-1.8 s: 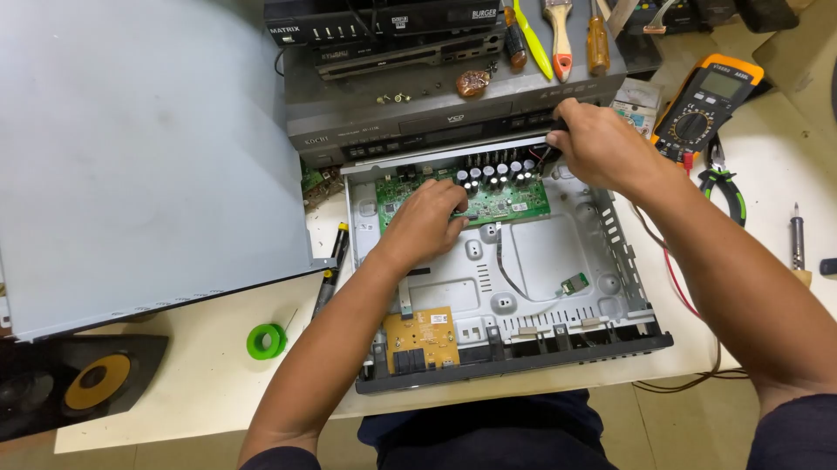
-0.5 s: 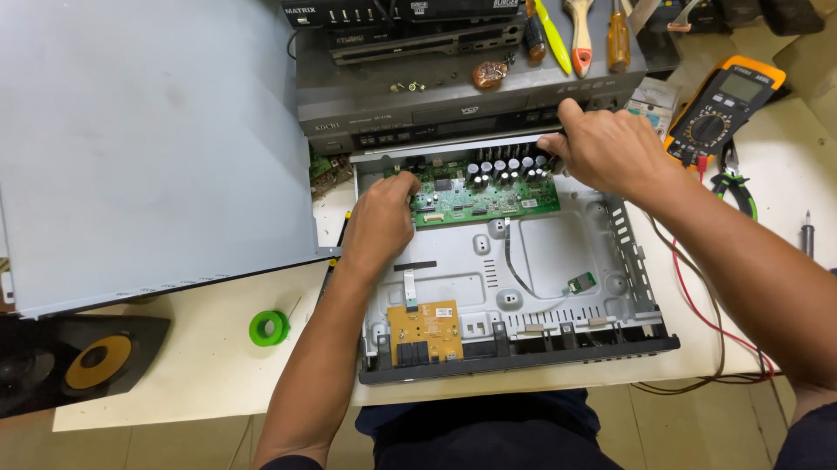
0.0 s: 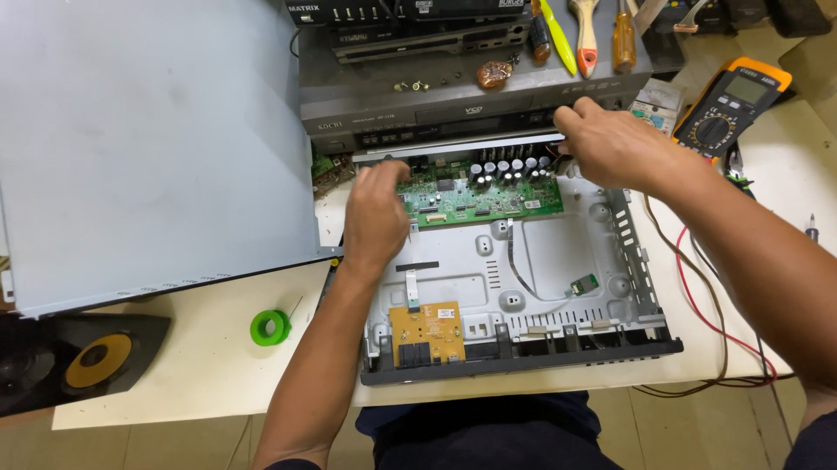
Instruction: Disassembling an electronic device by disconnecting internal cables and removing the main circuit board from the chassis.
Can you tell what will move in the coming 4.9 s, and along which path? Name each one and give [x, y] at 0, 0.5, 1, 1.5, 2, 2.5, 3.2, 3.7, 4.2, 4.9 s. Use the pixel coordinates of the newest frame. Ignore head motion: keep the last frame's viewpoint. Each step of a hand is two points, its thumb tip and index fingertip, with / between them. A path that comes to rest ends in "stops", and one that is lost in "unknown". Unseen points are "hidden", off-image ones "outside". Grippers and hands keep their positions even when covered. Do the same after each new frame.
left hand: [386, 188]/[411, 175] [371, 190]/[391, 172] [406, 196]/[442, 175] [370, 205]/[406, 190] [363, 206]/[389, 161] [365, 208]/[388, 163] [369, 192]/[394, 172] [381, 193]/[396, 174] [395, 193]/[399, 175] [397, 196]/[399, 176]
right hand: [562, 153]/[569, 139] [556, 152]/[566, 132] [541, 149]/[557, 129] [539, 144]/[578, 141] [549, 138]/[596, 138] [558, 139]/[575, 142] [571, 149]/[565, 139] [558, 170]/[557, 141] [589, 163]/[580, 162] [556, 171]/[556, 165]

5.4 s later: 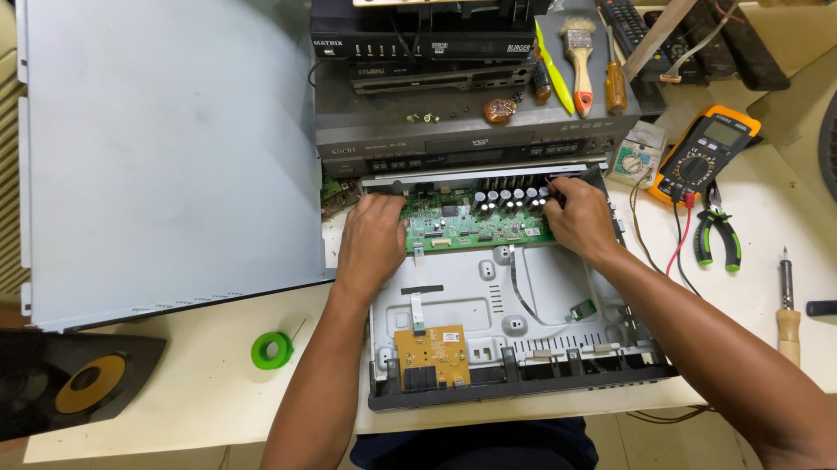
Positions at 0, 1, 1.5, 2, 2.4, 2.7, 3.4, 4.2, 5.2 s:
green main circuit board: [476, 221] [468, 220] [483, 225] [487, 225] [486, 225] [483, 230] [478, 237] [482, 238] [478, 251]
black-handled screwdriver: hidden [575, 256] [579, 261] [580, 259] [587, 264] [591, 267] [587, 236] hidden hidden
left hand: [402, 222]/[405, 204] [548, 208]/[556, 199] [534, 195]/[550, 175] [472, 253]/[499, 202] [477, 240]/[490, 225] [475, 248]/[488, 241] [460, 254]/[485, 246] [466, 247]/[486, 238] [450, 290]/[442, 233]
right hand: [553, 201]/[548, 196] [562, 201]/[559, 202] [560, 205]/[560, 204] [563, 210]/[557, 202] [558, 209]/[554, 200] [565, 217]/[558, 204] [566, 238]/[557, 223] [547, 216]/[543, 210] [458, 110]/[447, 116]

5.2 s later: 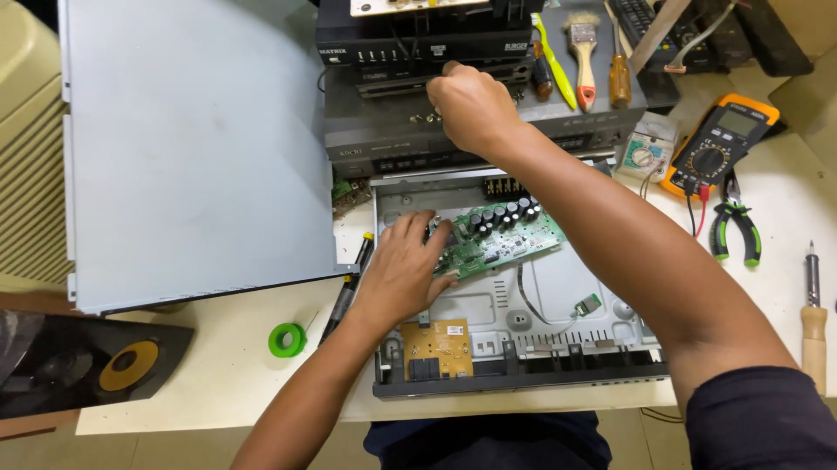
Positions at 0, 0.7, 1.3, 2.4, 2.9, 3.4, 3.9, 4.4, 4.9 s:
black speaker terminal block: [506, 187] [506, 187] [506, 187] [518, 179] [536, 166] [553, 189] [581, 184] [572, 169] [566, 183]
black-handled screwdriver: hidden [603, 184] [587, 260] stops
left hand: [454, 281]/[445, 226] [446, 273]/[427, 195] [455, 284]/[436, 201] [446, 255]/[423, 210] [444, 241]/[432, 209] [450, 257]/[445, 218] [445, 236]/[435, 191] [449, 237]/[436, 198] [448, 238]/[437, 200]
right hand: [461, 107]/[451, 113] [588, 187]/[587, 168] [570, 205]/[570, 195] [513, 190]/[507, 168] [555, 149]/[543, 139] [582, 162]/[567, 152] [595, 179]/[605, 153] [580, 151]/[569, 130] [579, 171]/[554, 146]

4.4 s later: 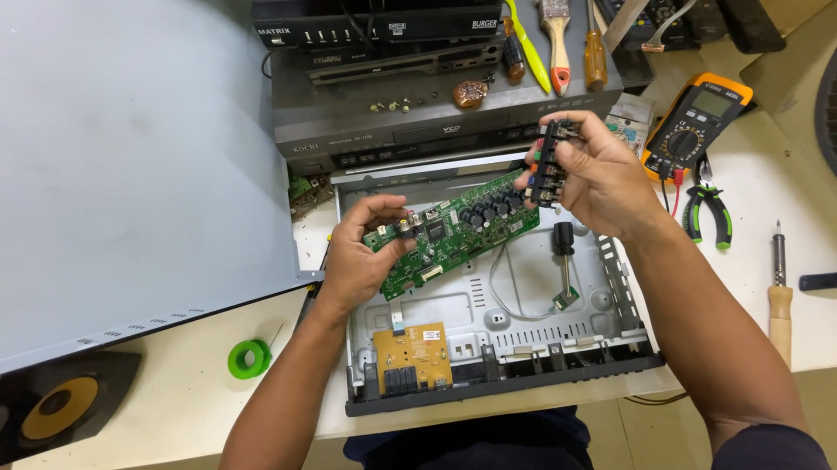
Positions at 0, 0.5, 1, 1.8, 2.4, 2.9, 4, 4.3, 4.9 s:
black speaker terminal block: [548, 163] [542, 179] [550, 197] [484, 171] [484, 177] [524, 160] [535, 165] [529, 166] [516, 163]
left hand: [419, 241]/[402, 200] [419, 242]/[404, 201] [418, 243]/[403, 202] [410, 233]/[400, 199] stops
right hand: [557, 145]/[543, 120] [555, 167]/[528, 139] [554, 177]/[513, 153] [489, 174]/[474, 155] [489, 181]/[474, 161] [536, 175]/[530, 140] [536, 160]/[527, 134] [532, 160]/[524, 124] [517, 175]/[513, 153]

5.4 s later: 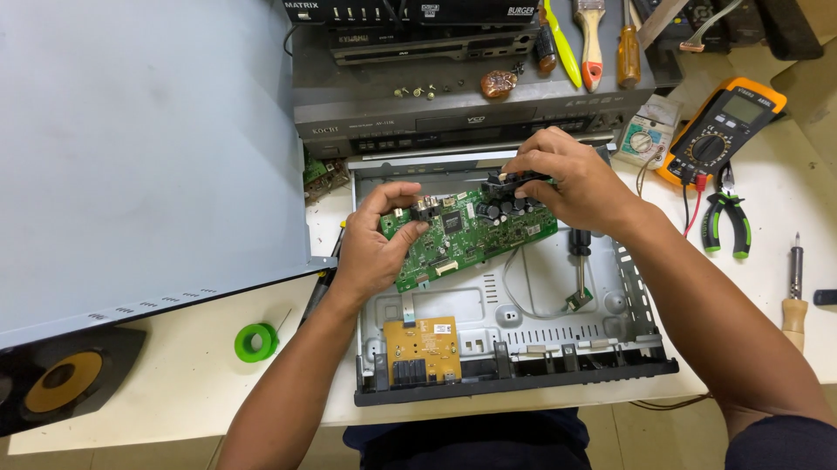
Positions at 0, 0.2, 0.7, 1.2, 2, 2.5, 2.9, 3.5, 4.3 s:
right hand: [515, 187]/[508, 170] [513, 189]/[508, 173] [510, 195]/[501, 171] [507, 180]/[504, 163] [508, 192]/[488, 170] stops

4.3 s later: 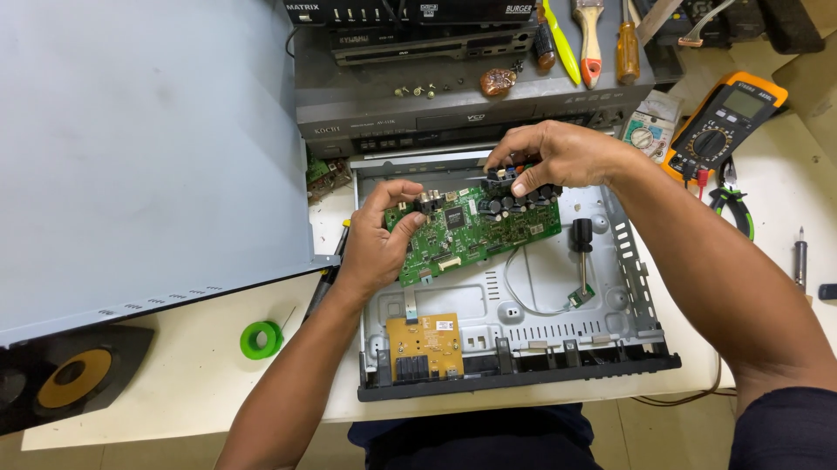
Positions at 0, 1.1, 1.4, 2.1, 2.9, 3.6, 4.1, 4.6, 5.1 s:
black speaker terminal block: [506, 176] [507, 166] [508, 159] [564, 156] [528, 150] [503, 155] [528, 149] [510, 148] [508, 156]
right hand: [510, 194]/[488, 170] [511, 174]/[495, 154] [515, 166]/[497, 150] [579, 155]/[585, 127] [531, 162]/[535, 141] [513, 164]/[516, 140] [522, 148]/[523, 126] [517, 155]/[517, 134] [518, 160]/[517, 143]

